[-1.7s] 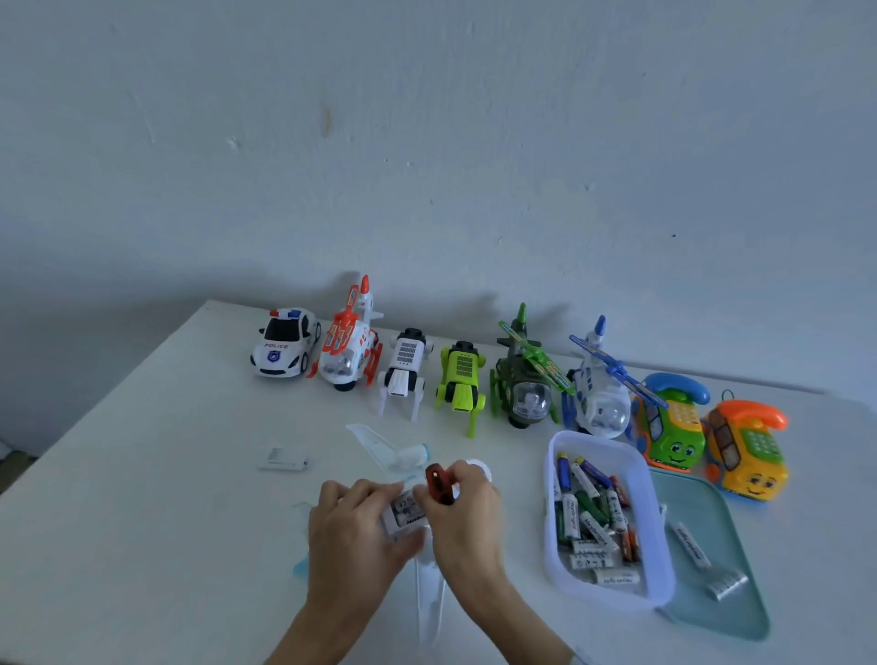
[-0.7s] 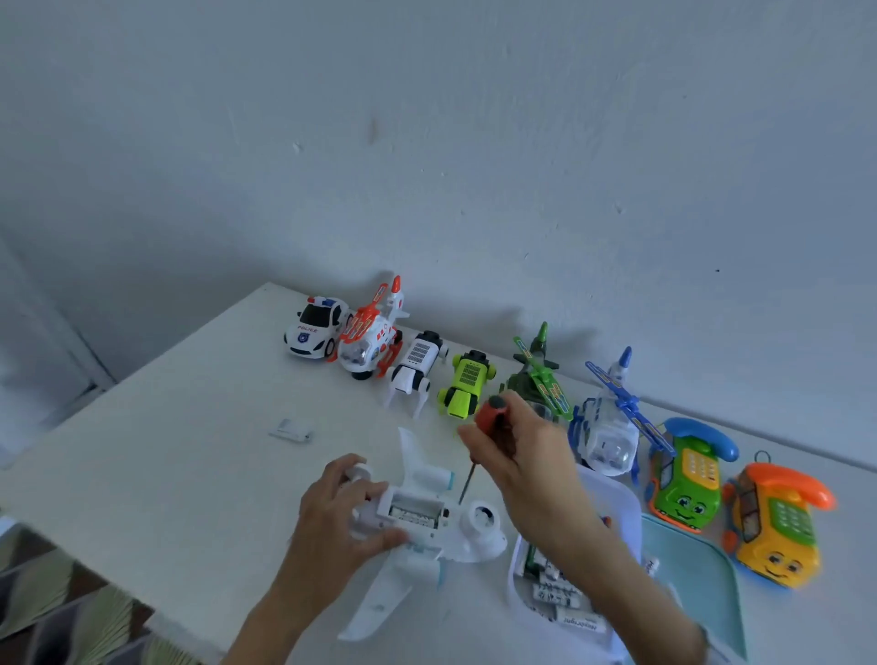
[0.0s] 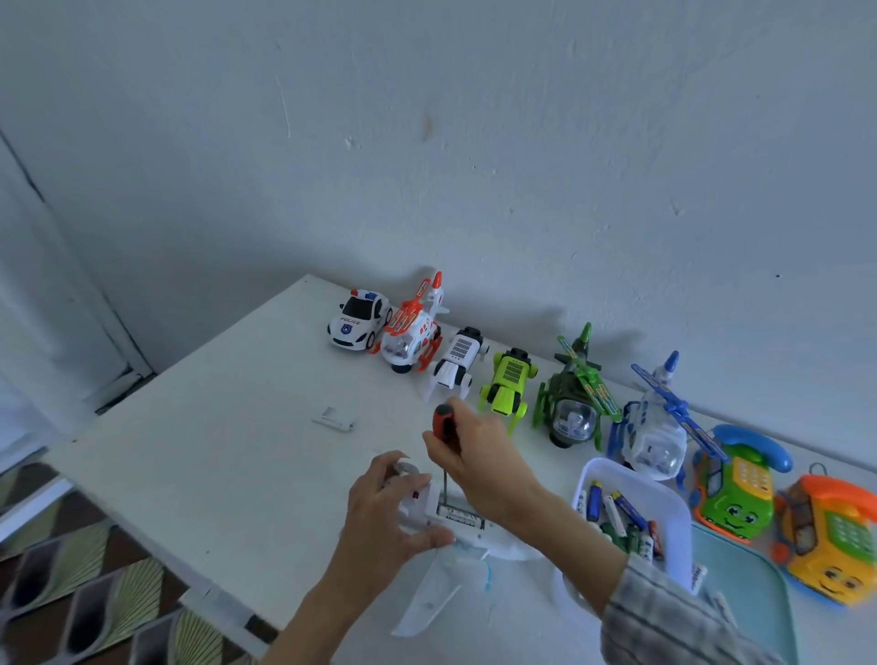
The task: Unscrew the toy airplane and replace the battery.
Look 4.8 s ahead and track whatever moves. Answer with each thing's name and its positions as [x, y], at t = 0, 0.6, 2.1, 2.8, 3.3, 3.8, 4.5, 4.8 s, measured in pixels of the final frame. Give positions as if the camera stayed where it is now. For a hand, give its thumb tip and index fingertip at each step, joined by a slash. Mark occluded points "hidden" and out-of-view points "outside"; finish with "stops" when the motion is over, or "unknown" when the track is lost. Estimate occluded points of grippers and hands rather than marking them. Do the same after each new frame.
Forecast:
white toy airplane: [463, 521] [466, 522] [478, 518] [481, 524] [479, 522] [482, 526] [485, 516] [483, 510]
red-handled screwdriver: [445, 436] [450, 429] [601, 492] [536, 460] [544, 469] [573, 494] [580, 457] [521, 462]
white AA battery: [462, 518] [462, 518] [586, 537] hidden hidden hidden hidden hidden
white AA battery: hidden hidden [466, 518] [466, 518] [466, 518] [472, 519] [468, 489] [459, 494]
left hand: [457, 536]/[432, 484] [459, 538]/[433, 483] [467, 540]/[436, 480] [481, 537]/[456, 505] [483, 532]/[456, 500] [490, 517]/[475, 502] [474, 486]/[468, 490] [459, 486]/[461, 464]
right hand: [423, 427]/[441, 431] [431, 422]/[445, 426] [609, 518]/[620, 512] [509, 448]/[532, 459] [521, 451]/[540, 468] [582, 475]/[579, 493] [578, 454]/[598, 460] [534, 477]/[525, 475]

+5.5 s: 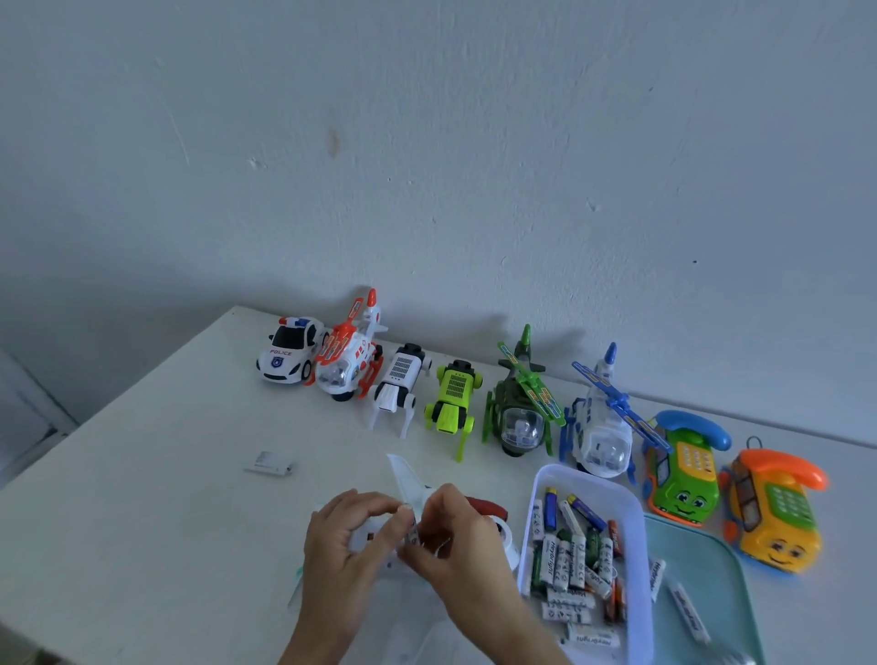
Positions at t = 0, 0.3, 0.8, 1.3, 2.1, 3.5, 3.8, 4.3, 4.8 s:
white toy airplane: [400, 551] [430, 544] [432, 549] [433, 555] [426, 561] [422, 559] [429, 557] [430, 555] [418, 564]
white AA battery: [412, 529] [504, 494] [563, 547] [558, 546] hidden hidden hidden hidden hidden
white AA battery: [656, 577] [656, 577] [655, 576] [654, 575] [434, 544] [416, 552] stops
white AA battery: [689, 613] [689, 613] [689, 613] [689, 613] [689, 613] [689, 613] [689, 613] [661, 524] [429, 557]
left hand: [413, 518]/[410, 506] [423, 565]/[403, 501] [424, 576]/[399, 525] [425, 574]/[398, 529] [420, 583]/[396, 531] [415, 578]/[393, 531] [418, 581]/[393, 532] [421, 593]/[400, 539] [425, 595]/[401, 542]
right hand: [402, 544]/[426, 534] [500, 521]/[515, 516] [546, 552]/[578, 558] [626, 594]/[628, 550] [451, 547]/[442, 530] [440, 555]/[440, 557] [677, 556]/[661, 533] [656, 525]/[640, 502] [445, 559]/[433, 561]

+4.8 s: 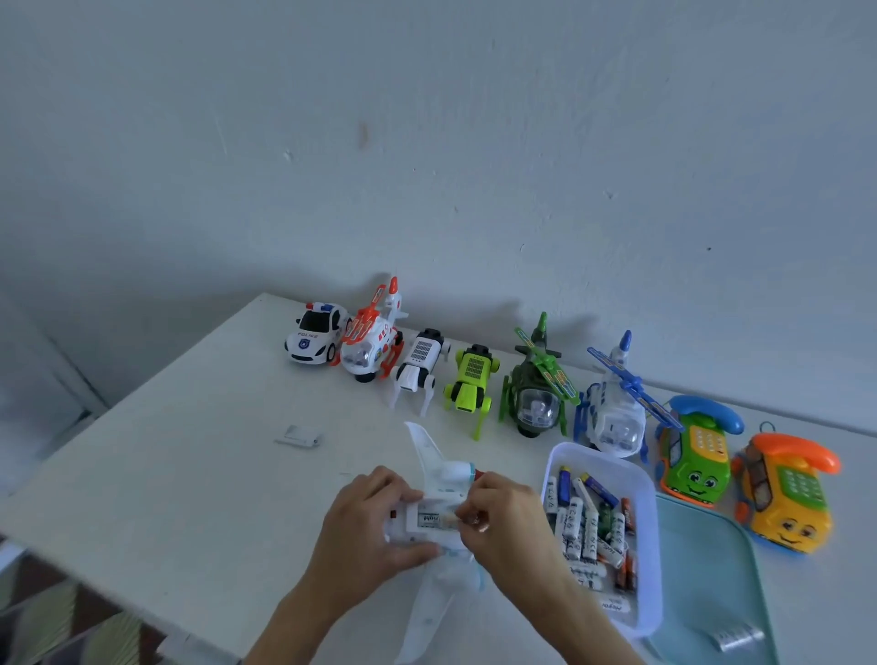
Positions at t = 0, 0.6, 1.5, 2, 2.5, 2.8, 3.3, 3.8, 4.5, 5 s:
white toy airplane: [438, 525] [441, 524] [436, 520] [451, 526] [453, 527] [451, 525] [421, 519] [417, 517] [325, 519] [329, 524]
white battery cover: [299, 437] [299, 437] [299, 437] [299, 437] [299, 437] [299, 437] [299, 437] [299, 437] [299, 437] [302, 412]
white AA battery: [449, 518] [442, 514] [433, 510] [418, 511] stops
white AA battery: [737, 636] [737, 636] [737, 636] [737, 636] [591, 543] [511, 492] [420, 506] [420, 511] [323, 524] [323, 524]
left hand: [445, 552]/[423, 506] [445, 553]/[425, 504] [440, 547]/[421, 501] [437, 554]/[417, 506] [440, 556]/[422, 509] [445, 557]/[424, 507] [446, 555]/[426, 501] [436, 557]/[421, 496] [314, 555]/[311, 497] [317, 556]/[310, 501]
right hand: [464, 522]/[453, 523] [459, 523]/[458, 529] [462, 544]/[460, 534] [704, 548]/[709, 545] [709, 571]/[702, 560] [493, 505]/[502, 498] [445, 557]/[431, 541] [439, 539]/[428, 545] [299, 422]/[306, 417] [294, 421]/[299, 402]

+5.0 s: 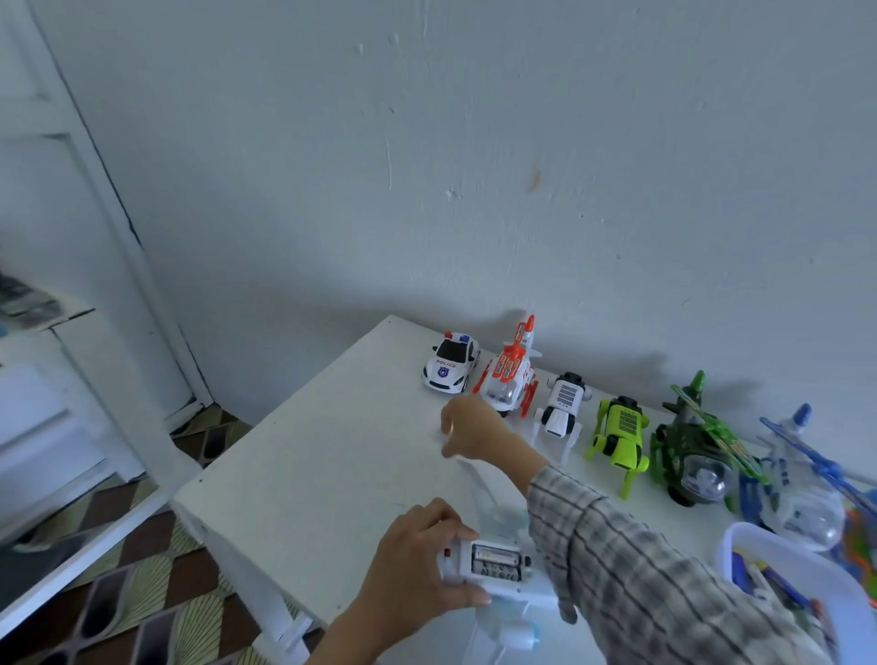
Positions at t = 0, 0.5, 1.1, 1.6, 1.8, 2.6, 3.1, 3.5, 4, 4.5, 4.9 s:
white battery cover: [449, 441] [529, 542] [484, 557] [498, 561] [510, 575] hidden hidden hidden hidden hidden hidden
left hand: [497, 603]/[476, 539] [502, 596]/[479, 538] [497, 596]/[477, 537] [492, 594]/[485, 510] [507, 606]/[531, 551] [500, 576]/[515, 573] [486, 575]/[524, 571] [506, 562]/[517, 560] [504, 574]/[522, 565] [528, 589]/[520, 570] [509, 568]/[519, 560]
right hand: [444, 451]/[447, 431] [519, 542]/[496, 521] [502, 564]/[482, 546] [547, 538]/[546, 509] [520, 634]/[543, 544] [530, 609]/[546, 563] [537, 609]/[546, 560] [531, 600]/[544, 556] stops

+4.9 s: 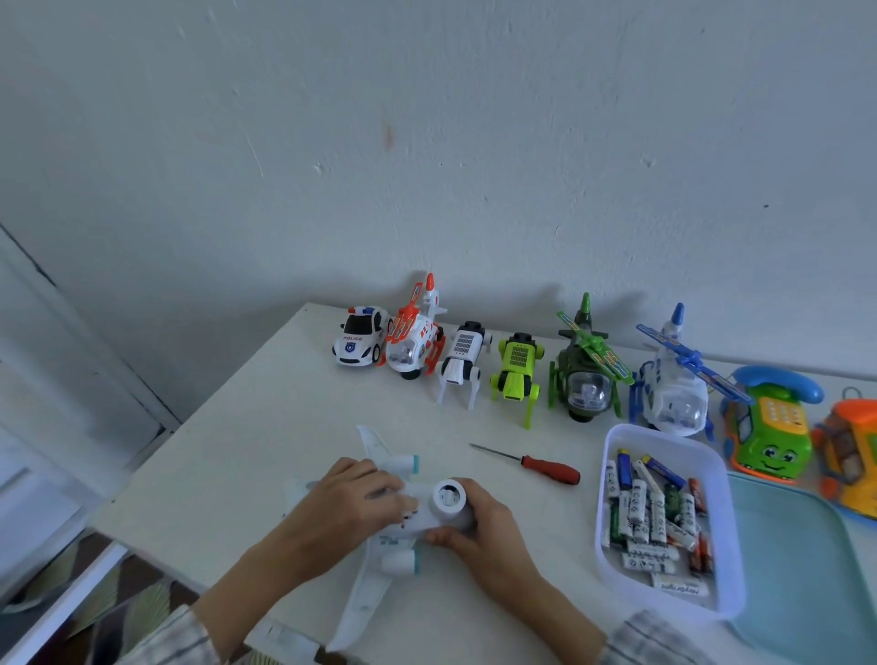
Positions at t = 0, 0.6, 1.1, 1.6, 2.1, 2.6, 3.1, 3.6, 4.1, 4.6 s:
red-handled screwdriver: [533, 463] [533, 463] [533, 463] [533, 463] [501, 454] [510, 463] [428, 443] [420, 452] [397, 451] [427, 447]
right hand: [424, 535]/[435, 496] [423, 534]/[435, 497] [422, 528]/[435, 492] [422, 530]/[435, 490] [502, 483]/[508, 449] [524, 465]/[520, 453] [427, 415]/[437, 417] [415, 436]/[428, 429] [387, 456]/[395, 443] [424, 435]/[433, 431]

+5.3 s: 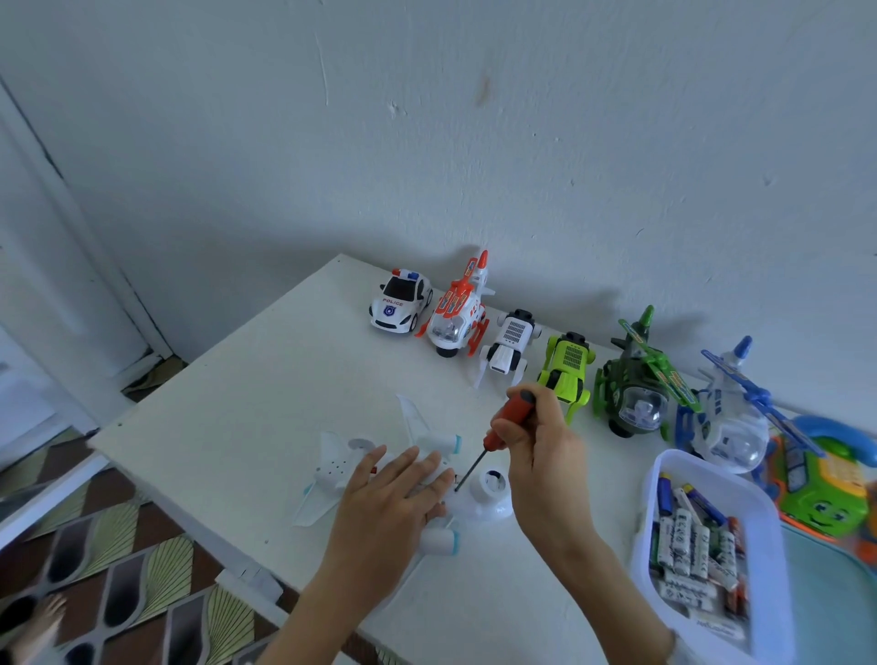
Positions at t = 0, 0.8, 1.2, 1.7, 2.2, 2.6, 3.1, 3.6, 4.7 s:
red-handled screwdriver: [500, 432] [476, 435] [486, 432] [475, 420] [465, 423] [470, 431] [472, 425] [476, 437] [463, 423]
right hand: [505, 418]/[501, 402] [477, 431]/[467, 401] [472, 431]/[492, 398] [466, 428]/[475, 409] [454, 433]/[460, 407] [461, 438]/[458, 410] [463, 430]/[469, 394] [461, 432]/[470, 406] [457, 432]/[441, 401]

